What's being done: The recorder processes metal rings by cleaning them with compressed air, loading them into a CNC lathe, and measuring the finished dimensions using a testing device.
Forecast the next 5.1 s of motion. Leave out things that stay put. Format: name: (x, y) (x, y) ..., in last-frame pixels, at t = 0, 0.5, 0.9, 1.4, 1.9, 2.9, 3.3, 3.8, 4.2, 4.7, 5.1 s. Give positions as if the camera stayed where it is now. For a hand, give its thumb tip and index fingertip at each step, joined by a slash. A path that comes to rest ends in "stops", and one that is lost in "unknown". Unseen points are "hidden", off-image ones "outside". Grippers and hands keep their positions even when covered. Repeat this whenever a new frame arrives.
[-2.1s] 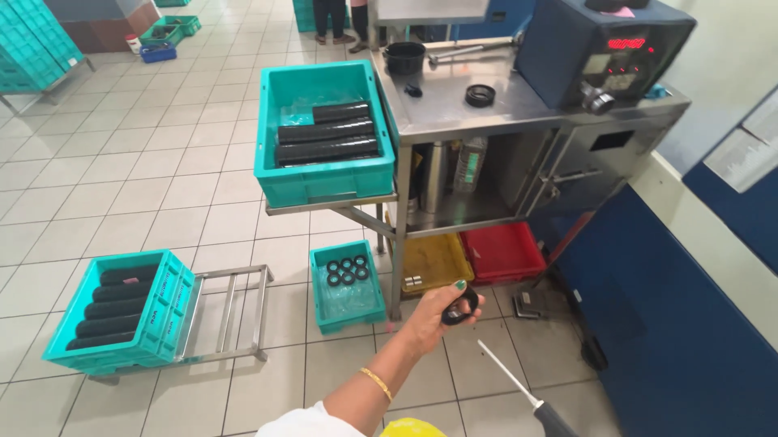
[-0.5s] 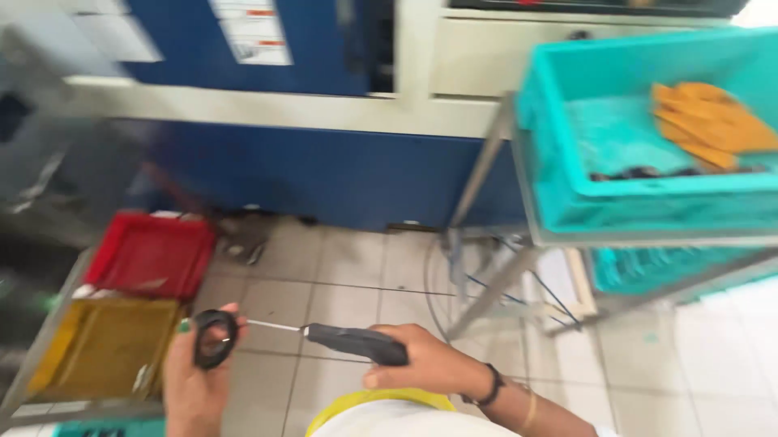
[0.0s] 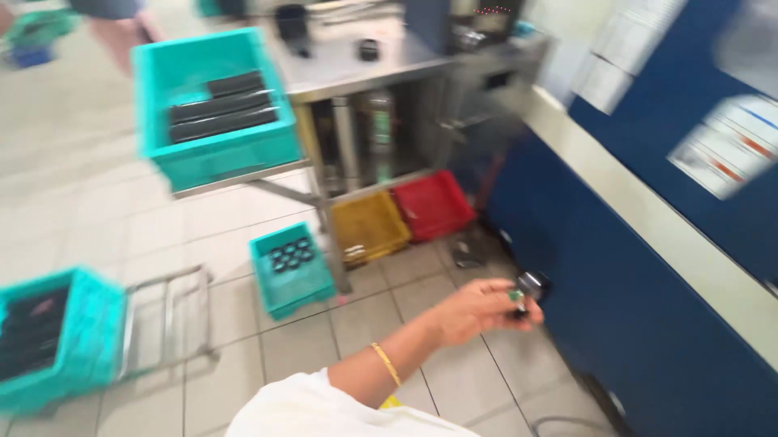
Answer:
black metal ring: (526, 295) (510, 282) (516, 286) (619, 121) (614, 101) (616, 86) (610, 68) (610, 81) (598, 124) (589, 104) (597, 116)
left hand: (511, 294)/(525, 296) (499, 277)/(504, 285) (515, 284)/(515, 288) (460, 243)/(468, 236) (471, 229)/(478, 225) (474, 235)/(479, 234) (475, 242)/(479, 239) (530, 183)/(539, 188) (580, 140)/(574, 138) (567, 134)/(546, 98) (583, 147)/(564, 125)
right hand: (676, 351)/(675, 339) (678, 400)/(735, 365) (510, 308)/(524, 252) (584, 154)/(639, 102) (575, 145)/(618, 88) (592, 105)/(618, 73) (578, 109)/(616, 63) (556, 123)/(597, 83) (555, 164)/(603, 109) (562, 136)/(595, 81) (595, 148)/(583, 160)

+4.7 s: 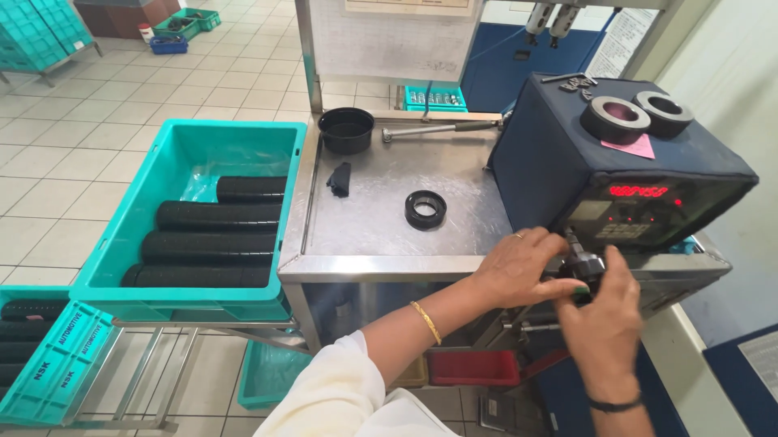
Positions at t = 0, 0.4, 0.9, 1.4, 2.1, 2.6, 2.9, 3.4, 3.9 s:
black metal ring: (583, 279) (599, 285) (596, 283) (494, 211) (429, 169) (428, 149) (431, 140) (437, 139) (437, 139)
black metal ring: (425, 210) (425, 210) (425, 210) (425, 210) (425, 210) (425, 163) (427, 154) stops
left hand: (569, 284)/(558, 238) (582, 306)/(571, 271) (583, 304)/(579, 267) (384, 201)/(372, 181) (389, 190)/(382, 181) (394, 190)/(388, 185) (399, 193)/(392, 192) (422, 214)/(419, 210) outside
right hand: (564, 284)/(612, 243) (604, 303)/(591, 306) (564, 288)/(633, 263) (490, 232)/(531, 174) (431, 197)/(452, 159) (430, 173)/(451, 144) (434, 161)/(458, 131) (586, 423)/(608, 384) outside

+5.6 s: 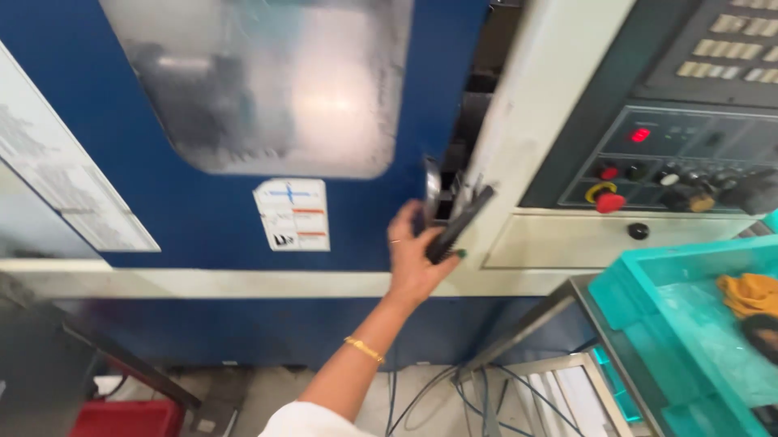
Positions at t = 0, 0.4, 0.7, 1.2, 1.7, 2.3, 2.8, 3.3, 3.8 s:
black compressed air gun: (456, 228) (568, 276) (578, 301) (387, 269) (300, 252) (363, 180) (426, 171) (434, 169) (436, 168)
black metal ring: hidden hidden (673, 364) (497, 294) (407, 222) (393, 134) (375, 111) (364, 114) (363, 112)
black metal ring: hidden hidden hidden hidden (313, 135) (313, 135) (313, 135) (313, 135) (365, 141)
blue sliding lathe door with window: (261, 121) (357, 134) (352, 164) (206, 173) (112, 154) (404, 122) stops
left hand: (449, 256)/(434, 231) (549, 310)/(547, 279) (563, 340)/(556, 303) (393, 313)/(375, 283) (340, 274)/(313, 251) (385, 181)/(339, 171) (451, 184)/(408, 169) (457, 184)/(417, 166) (459, 183)/(418, 166)

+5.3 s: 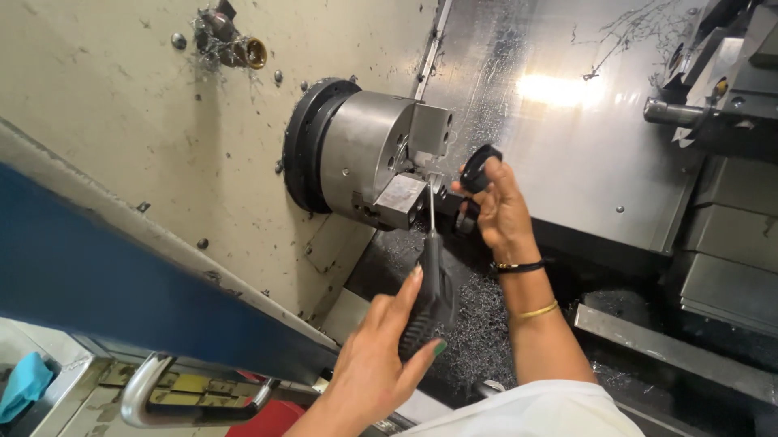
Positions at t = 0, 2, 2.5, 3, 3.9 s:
black compressed air gun: (430, 297) hidden hidden outside outside
black metal ring: (480, 169) (597, 274) (621, 284) hidden hidden
black metal ring: (467, 216) (597, 350) (606, 362) outside outside
blue sliding lathe door with window: (103, 279) (103, 279) (312, 222) (487, 174) (593, 413)
right hand: (500, 160)/(481, 160) (593, 290)/(591, 282) (619, 298)/(603, 297) (643, 281)/(621, 276) unknown

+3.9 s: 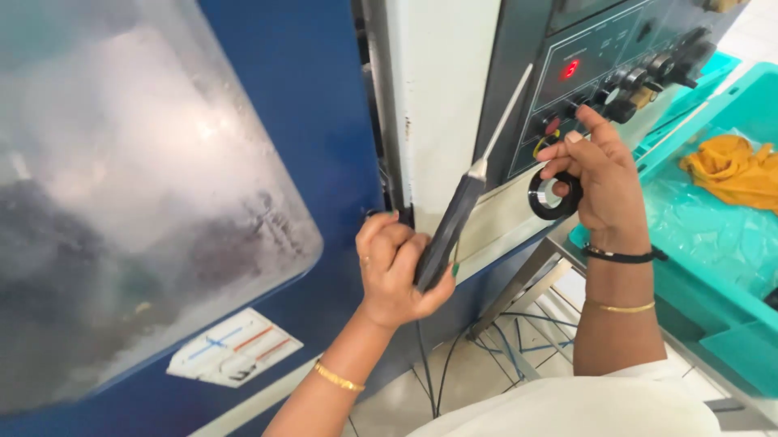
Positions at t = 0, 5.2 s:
black metal ring: (554, 193) outside
left hand: (440, 268)/(418, 243) outside

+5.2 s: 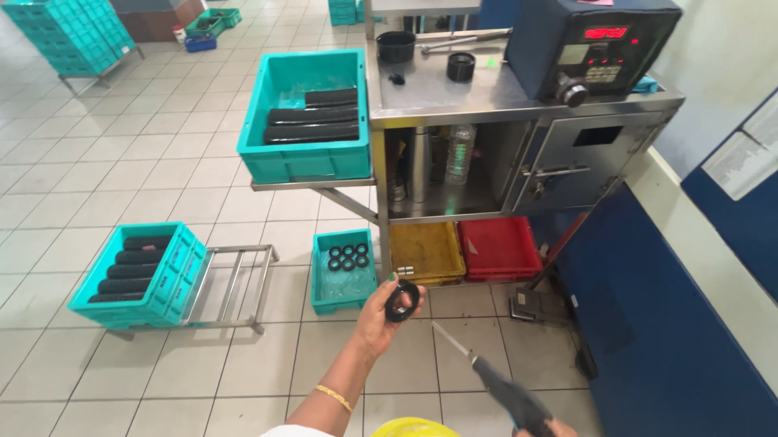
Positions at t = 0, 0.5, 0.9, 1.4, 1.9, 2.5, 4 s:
black metal ring: (402, 301) (453, 299) (468, 286) (508, 283) (504, 255) (511, 281) (718, 246)
left hand: (388, 279)/(402, 295) (449, 276)/(459, 287) (473, 270)/(485, 285) (511, 252)/(532, 279) (481, 251)/(506, 257) (447, 300)/(463, 298) (419, 354)/(425, 349)

